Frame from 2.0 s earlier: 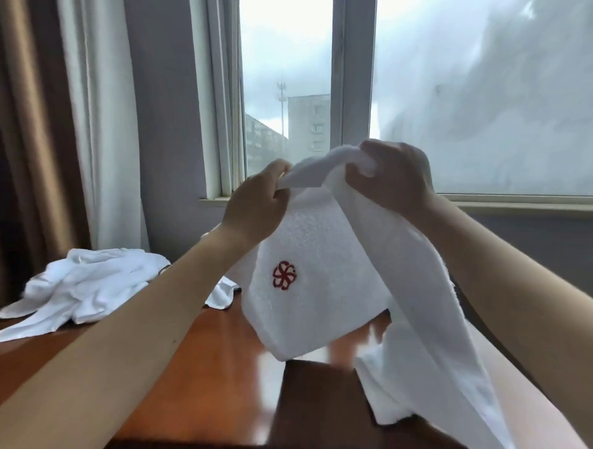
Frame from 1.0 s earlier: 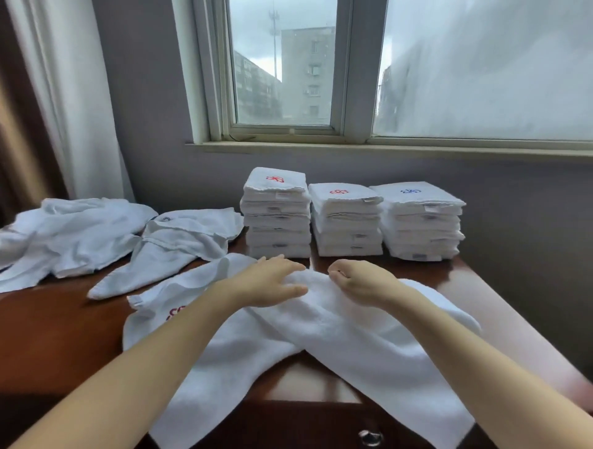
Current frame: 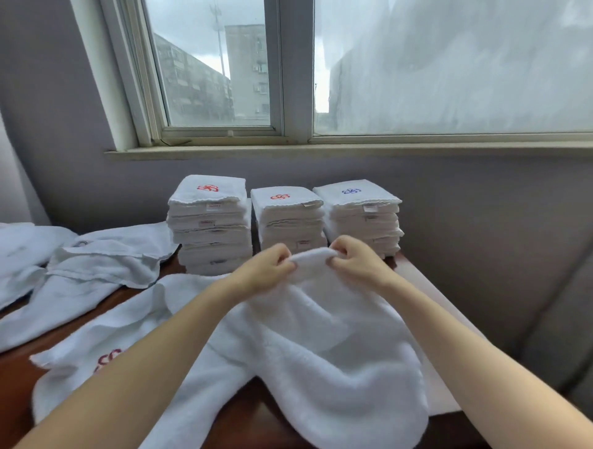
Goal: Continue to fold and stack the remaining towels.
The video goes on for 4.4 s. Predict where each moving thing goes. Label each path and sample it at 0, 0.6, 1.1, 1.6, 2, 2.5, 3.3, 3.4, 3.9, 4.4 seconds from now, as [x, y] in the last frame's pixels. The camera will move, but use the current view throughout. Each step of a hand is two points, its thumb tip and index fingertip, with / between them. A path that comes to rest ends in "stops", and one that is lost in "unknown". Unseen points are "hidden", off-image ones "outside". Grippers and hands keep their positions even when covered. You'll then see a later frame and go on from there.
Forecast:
white towel with red flower emblem: [287, 333] [267, 340] [259, 359] hidden [181, 348] [245, 298] [262, 391] [279, 387] [340, 371] [321, 377]
left hand: [294, 262]/[288, 265] [277, 194]/[271, 203] [253, 143]/[232, 154] outside [174, 105]/[134, 104] [207, 202]/[200, 197] [261, 313]/[258, 301] [275, 308]/[272, 296] [333, 289]/[333, 287] [189, 313]/[197, 312]
right hand: [330, 260]/[330, 258] [317, 160]/[317, 171] [325, 120]/[327, 122] outside [271, 103]/[308, 125] [288, 192]/[303, 189] [293, 312]/[293, 298] [308, 306]/[305, 293] [364, 291]/[357, 281] [224, 325]/[215, 309]

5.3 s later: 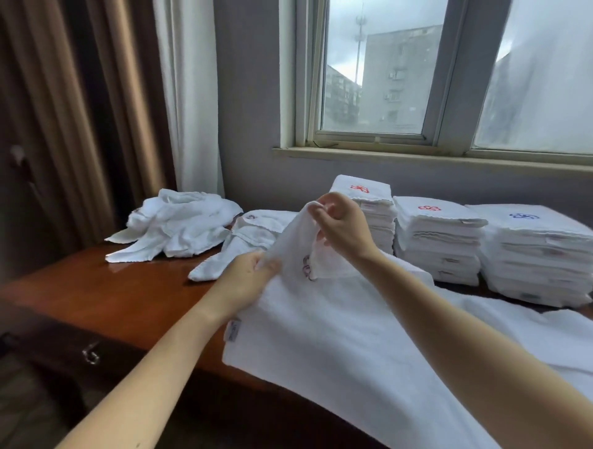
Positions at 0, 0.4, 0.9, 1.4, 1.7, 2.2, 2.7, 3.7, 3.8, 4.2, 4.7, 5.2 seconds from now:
white towel with red flower emblem: [389, 356] [330, 341] [318, 348] [320, 359] [327, 354] [321, 365] [344, 361] [434, 385] [448, 385] [454, 374] [451, 384] [450, 393]
left hand: [285, 256]/[275, 278] [213, 262]/[207, 271] [216, 278]/[210, 270] [225, 266]/[216, 252] [217, 254]/[221, 251] [206, 282]/[216, 268] [278, 284]/[281, 274] [564, 322]/[571, 306] [554, 317]/[574, 302] [567, 263]/[573, 275] [585, 251]/[588, 260] [577, 321]/[584, 302]
right hand: [310, 204]/[315, 211] [256, 224]/[249, 222] [259, 264]/[253, 262] [260, 318]/[253, 296] [276, 287]/[269, 279] [270, 281]/[262, 281] [326, 283]/[311, 272] [584, 332]/[582, 318] [577, 319]/[583, 309] outside/[574, 302] outside/[584, 341] outside

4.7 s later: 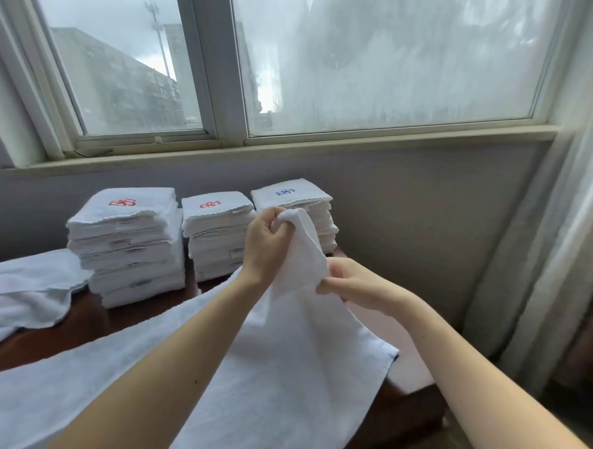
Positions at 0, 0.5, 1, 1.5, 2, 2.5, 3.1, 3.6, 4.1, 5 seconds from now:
white towel with red flower emblem: [236, 380] [241, 387] [214, 424] [204, 430] [212, 428] [198, 414] stops
left hand: [289, 219]/[293, 226] [314, 272]/[317, 254] [276, 336]/[286, 319] [268, 315]/[266, 315] [285, 337]/[276, 340] [271, 308]/[270, 284] [274, 317]/[261, 292] [153, 350]/[151, 323] [106, 371]/[99, 338] [112, 356]/[124, 331]
right hand: [316, 289]/[312, 289] [380, 281]/[374, 257] [310, 329]/[297, 316] [346, 296]/[330, 295] [347, 299]/[344, 318] [283, 304]/[270, 286] [298, 288]/[325, 269] [178, 325]/[165, 307] [136, 354]/[152, 318] [169, 332]/[175, 319]

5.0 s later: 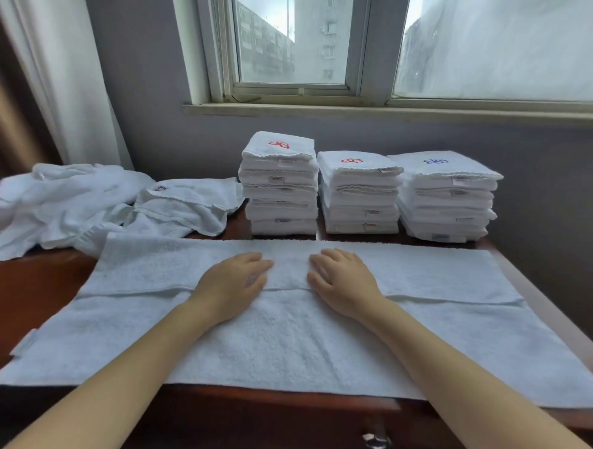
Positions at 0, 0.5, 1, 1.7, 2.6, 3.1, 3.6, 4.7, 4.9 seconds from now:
white towel with red flower emblem: [287, 315] [287, 315] [297, 299] [289, 285] [272, 274] [311, 277] [306, 279] [379, 297] [349, 297]
left hand: [265, 274]/[273, 257] [283, 435]/[305, 341] [280, 311]/[275, 328] [276, 255]/[274, 269] [328, 254]/[331, 242] [392, 268]/[422, 263] [421, 279]/[424, 258] [250, 299]/[258, 296] [191, 309]/[201, 299]
right hand: [312, 269]/[313, 260] [332, 340]/[326, 303] [383, 361]/[377, 349] [483, 290]/[478, 282] [448, 270]/[440, 259] [498, 253]/[484, 219] [439, 272]/[435, 254] [293, 309]/[277, 285] [238, 325]/[213, 301]

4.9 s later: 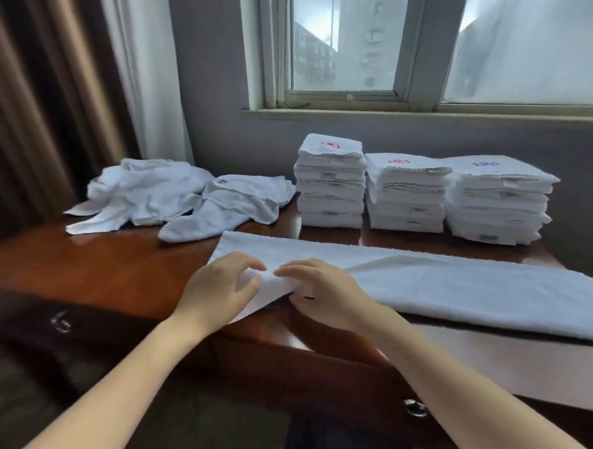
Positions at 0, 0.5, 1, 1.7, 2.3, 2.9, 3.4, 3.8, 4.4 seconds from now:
white towel with red flower emblem: [394, 282] [363, 279] [364, 279] [381, 280] [358, 281] [394, 280] [389, 284] [379, 278] [356, 277]
left hand: [258, 276]/[265, 269] [207, 309]/[226, 267] [216, 239]/[209, 255] [214, 251]/[234, 233] [433, 262]/[435, 250] [546, 311]/[547, 288] [546, 309]/[549, 290] [548, 254]/[548, 259] [366, 243]/[379, 241]
right hand: [295, 294]/[275, 271] [267, 278]/[247, 270] [260, 231]/[273, 240] [274, 254]/[265, 236] [468, 272]/[461, 255] outside/[589, 294] outside [576, 254]/outside [427, 237]/[415, 224]

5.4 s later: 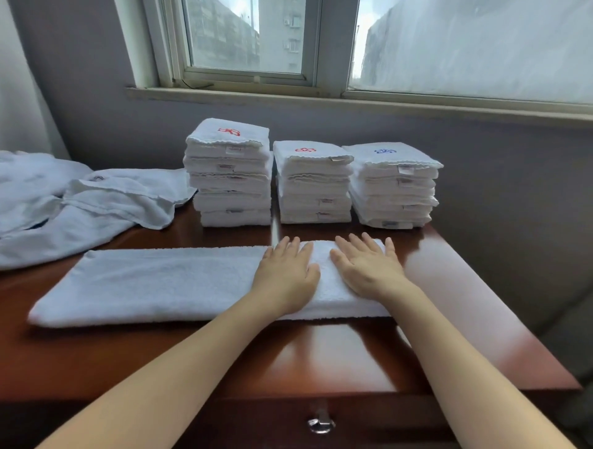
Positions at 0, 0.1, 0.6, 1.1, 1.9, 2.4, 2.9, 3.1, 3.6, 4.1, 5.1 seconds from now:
white towel with red flower emblem: [236, 282] [236, 282] [236, 282] [236, 282] [231, 270] [249, 275] [277, 268] [323, 259] [353, 269] [349, 270] [324, 290]
left hand: [311, 261]/[308, 237] [321, 259]/[316, 236] [280, 270]/[273, 247] [136, 274]/[128, 251] [117, 266]/[105, 270] [119, 246]/[107, 220] [247, 155]/[276, 163] [311, 175]/[324, 176] [365, 243]/[357, 228] [387, 273]/[354, 227] [316, 285]/[311, 248]
right hand: [336, 249]/[338, 235] [345, 248]/[347, 234] [310, 249]/[305, 223] [168, 269]/[176, 253] [162, 275]/[167, 248] [152, 255]/[153, 225] [282, 213]/[265, 202] [350, 223]/[332, 202] [410, 255]/[407, 230] [394, 232]/[374, 214] [367, 280]/[375, 281]

